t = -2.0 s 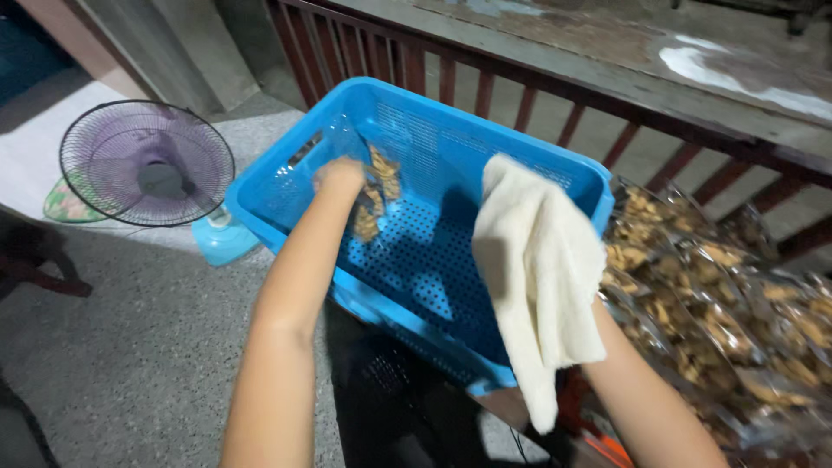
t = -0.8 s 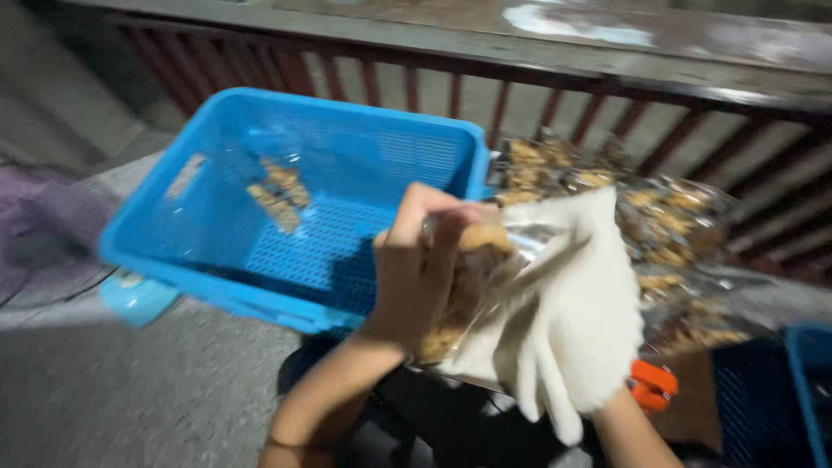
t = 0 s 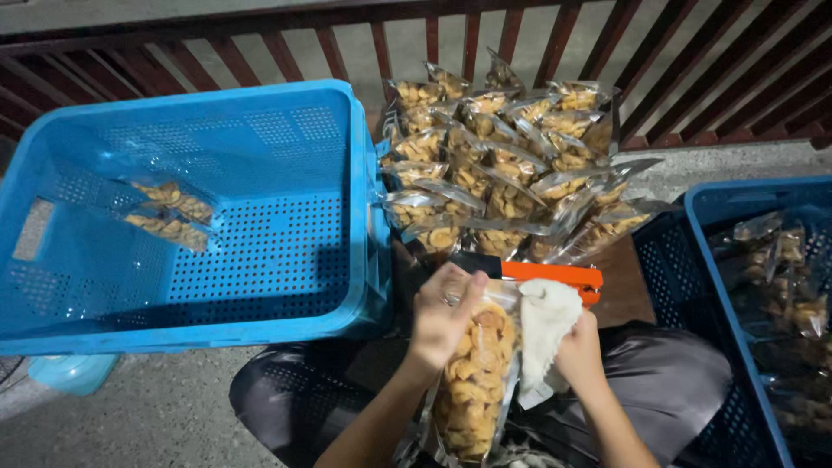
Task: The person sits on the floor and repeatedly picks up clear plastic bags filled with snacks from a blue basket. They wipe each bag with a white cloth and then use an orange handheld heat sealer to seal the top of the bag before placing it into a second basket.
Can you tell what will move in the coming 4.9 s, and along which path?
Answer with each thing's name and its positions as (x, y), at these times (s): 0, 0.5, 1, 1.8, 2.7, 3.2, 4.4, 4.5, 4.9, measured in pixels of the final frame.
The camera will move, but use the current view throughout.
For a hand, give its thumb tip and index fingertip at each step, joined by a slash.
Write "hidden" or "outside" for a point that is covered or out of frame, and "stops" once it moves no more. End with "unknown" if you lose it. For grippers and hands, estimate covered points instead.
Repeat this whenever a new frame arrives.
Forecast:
white cloth: (546, 325) (543, 296) (522, 307) (518, 317) (511, 303) (510, 317) (528, 242) (549, 246) (504, 287)
clear bag of snacks: (476, 371) (470, 373) (467, 380) (478, 387) (468, 380) (468, 379) (474, 332) (477, 322) (478, 276)
left hand: (480, 281)/(470, 290) (475, 293)/(470, 282) (472, 306)/(470, 295) (472, 306)/(484, 287) (455, 289)/(475, 294) (462, 288)/(470, 270) (442, 241)/(453, 245) (426, 229)/(443, 229) (468, 248)/(454, 217)
right hand: (534, 316)/(533, 294) (523, 310)/(552, 274) (513, 318)/(514, 291) (500, 312)/(485, 295) (519, 316)/(526, 301) (501, 286)/(504, 272) (525, 254)/(519, 242) (529, 268)/(513, 252) (495, 310)/(491, 287)

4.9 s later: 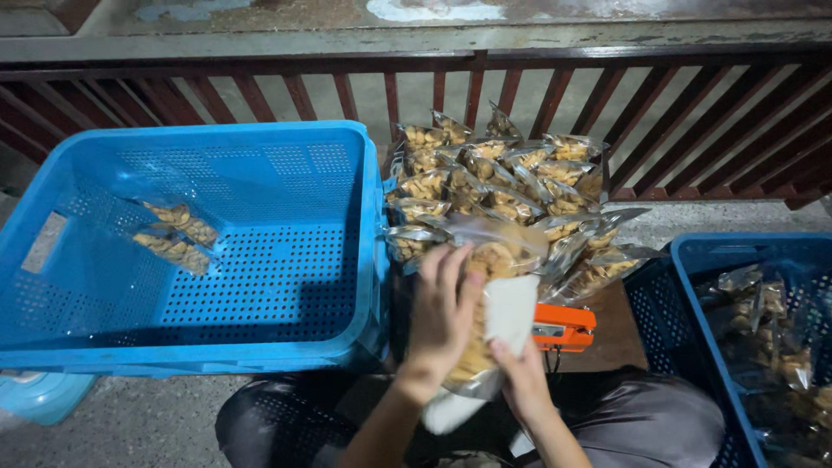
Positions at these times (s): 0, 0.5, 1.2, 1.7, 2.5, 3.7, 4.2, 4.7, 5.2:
white cloth: (507, 319) (505, 299) (497, 322) (528, 363) (489, 325) (729, 409) (683, 381) (661, 373) (513, 360)
clear bag of snacks: (484, 306) (479, 334) (451, 283) (497, 266) (462, 268) (757, 336) (617, 278) (626, 267) (594, 283)
left hand: (477, 277)/(464, 248) (494, 362)/(461, 283) (462, 329)/(471, 300) (444, 237)/(457, 252) (432, 282)/(446, 249) (728, 319)/(767, 302) (586, 275)/(614, 260) (611, 301)/(629, 260) (512, 320)/(501, 311)
right hand: (498, 340)/(494, 318) (482, 316)/(483, 255) (470, 332)/(498, 281) (519, 361)/(565, 332) (483, 349)/(511, 291) (706, 342)/(722, 318) (612, 295)/(628, 283) (627, 316)/(626, 310) (545, 305)/(521, 273)

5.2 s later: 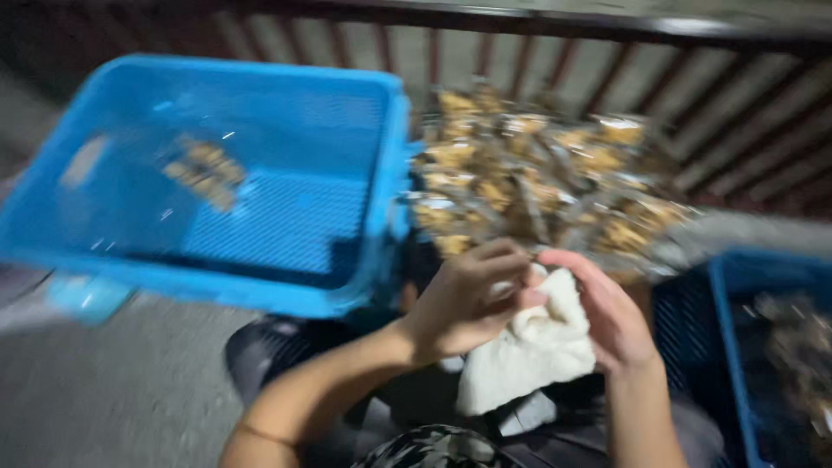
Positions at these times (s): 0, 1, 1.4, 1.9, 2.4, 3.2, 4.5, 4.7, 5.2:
white cloth: (530, 344) (312, 171) (283, 113) (598, 271) (560, 351) (593, 360) (558, 374) (550, 382) (535, 375)
clear bag of snacks: (199, 185) (229, 175) (245, 127) (460, 351) (493, 414) (500, 419) (479, 420) (473, 425) (489, 435)
left hand: (537, 303)/(526, 292) (192, 148)/(192, 149) (170, 114)/(169, 96) (456, 230)/(451, 219) (492, 317)/(499, 317) (491, 332)/(481, 340) (511, 329)/(504, 323) (510, 335)/(504, 318) (510, 342)/(527, 331)
right hand: (573, 297)/(554, 261) (294, 143)/(301, 159) (291, 109)/(286, 108) (559, 255)/(558, 216) (546, 353)/(544, 337) (575, 370)/(593, 343) (539, 403)/(562, 355) (527, 410)/(551, 357) (539, 361)/(529, 346)

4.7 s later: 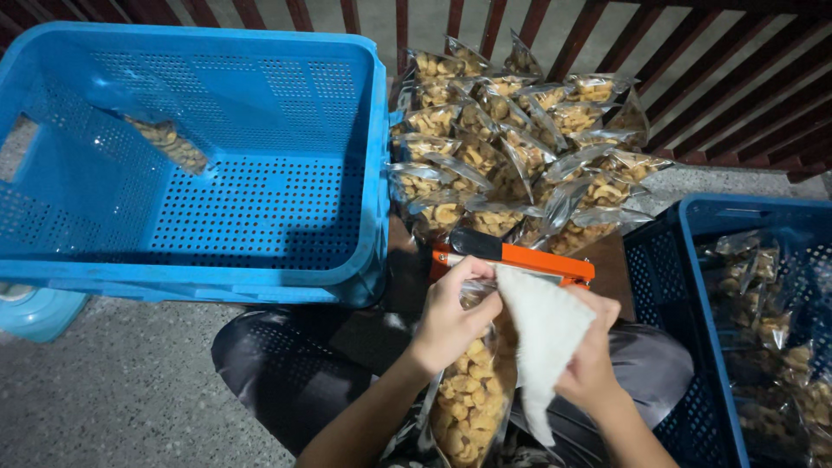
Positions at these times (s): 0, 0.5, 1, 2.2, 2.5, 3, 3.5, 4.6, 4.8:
white cloth: (542, 331) (528, 327) (537, 307) (532, 298) (545, 321) (543, 295) (545, 304) (483, 231) (491, 223)
clear bag of snacks: (468, 383) (486, 391) (485, 388) (474, 373) (470, 359) (464, 339) (506, 297) (450, 237) (458, 240)
left hand: (501, 292)/(493, 277) (503, 298)/(517, 286) (500, 286)/(517, 278) (501, 270)/(509, 266) (493, 257)/(496, 262) (474, 237)/(481, 239) (481, 194)/(470, 177) (437, 259)/(462, 234) (485, 289)/(471, 247)
right hand: (523, 361)/(542, 308) (530, 313)/(520, 300) (535, 326)/(536, 294) (528, 291)/(520, 275) (552, 313)/(538, 281) (557, 298)/(548, 268) (536, 315)/(542, 282) (496, 267)/(499, 205) (500, 252)/(494, 203)

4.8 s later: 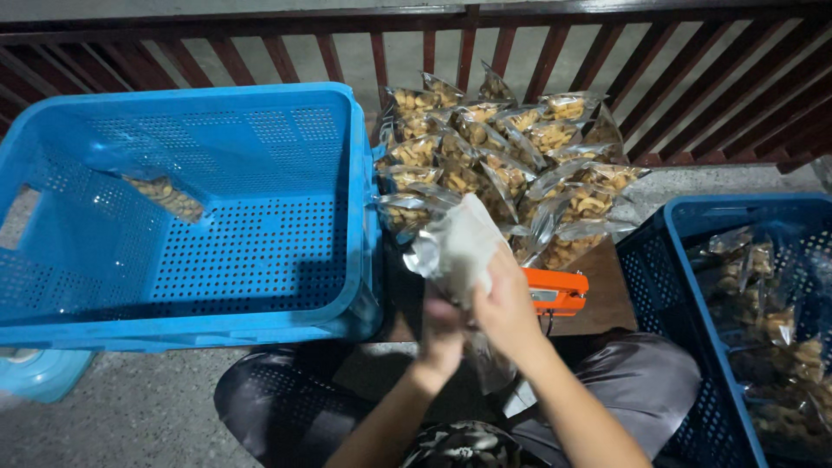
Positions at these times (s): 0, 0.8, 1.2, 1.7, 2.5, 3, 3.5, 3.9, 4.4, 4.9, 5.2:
white cloth: (465, 250) (544, 318) (507, 353) (516, 298) (492, 319) (539, 351) (491, 286) (470, 281) (484, 301) (459, 273) (441, 284)
clear bag of snacks: (439, 266) (467, 259) (485, 265) (483, 265) (481, 261) (472, 249) (416, 241) (401, 253) (389, 241) (398, 248) (389, 249)
left hand: (472, 312)/(456, 272) (397, 234)/(448, 225) (435, 249)/(468, 230) (484, 316)/(467, 267) (458, 278)/(474, 248) (461, 248)/(460, 205) (420, 252)/(388, 223) (426, 265)/(378, 244) (410, 256)/(372, 238) (416, 255)/(379, 249) (426, 276)/(424, 258)
right hand: (476, 277)/(466, 230) (540, 319)/(514, 294) (494, 364)/(511, 343) (504, 267)/(511, 215) (473, 308)/(507, 254) (539, 290)/(540, 237) (434, 247)/(422, 219) (423, 248)/(415, 225) (409, 247)/(403, 221) (441, 229)/(443, 232) (444, 236)/(435, 239)

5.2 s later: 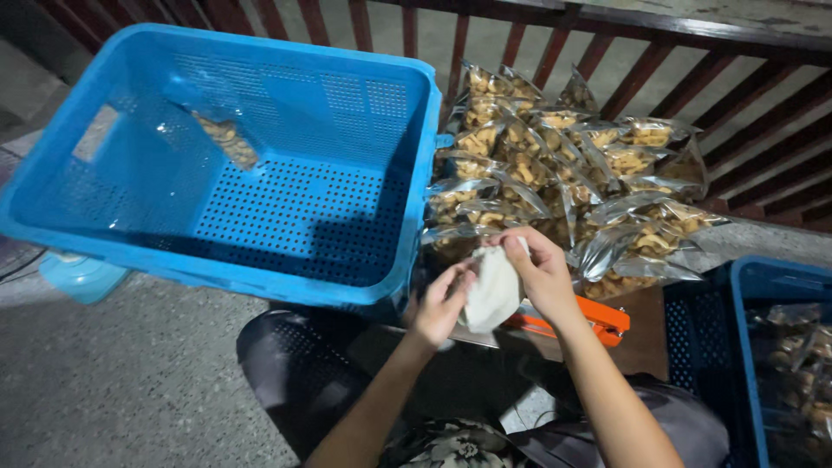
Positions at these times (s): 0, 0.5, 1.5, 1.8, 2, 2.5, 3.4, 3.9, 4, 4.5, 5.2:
white cloth: (490, 289) (459, 319) (451, 179) (457, 197) (452, 192) (547, 233) (564, 371) (571, 361) (568, 364) (579, 387) (653, 366)
clear bag of snacks: (226, 139) (226, 139) (242, 125) (234, 133) (206, 147) (318, 239) (501, 413) (505, 406) (501, 411) (498, 446) (513, 384)
left hand: (474, 276)/(473, 257) (447, 276)/(444, 248) (210, 150)/(207, 136) (221, 156)/(221, 146) (234, 158)/(239, 153) (315, 169)/(314, 110) (540, 322)/(531, 298) (538, 309)/(541, 304) (532, 306)/(541, 297) (537, 309)/(540, 300) (544, 311)/(541, 314)
right hand: (508, 241)/(496, 242) (471, 316)/(466, 270) (389, 203)/(393, 190) (388, 207)/(390, 193) (390, 208)/(391, 192) (475, 236)/(476, 213) (571, 342)/(571, 322) (570, 352)/(552, 319) (556, 358)/(550, 319) (556, 382)/(551, 318) (631, 328)/(654, 275)

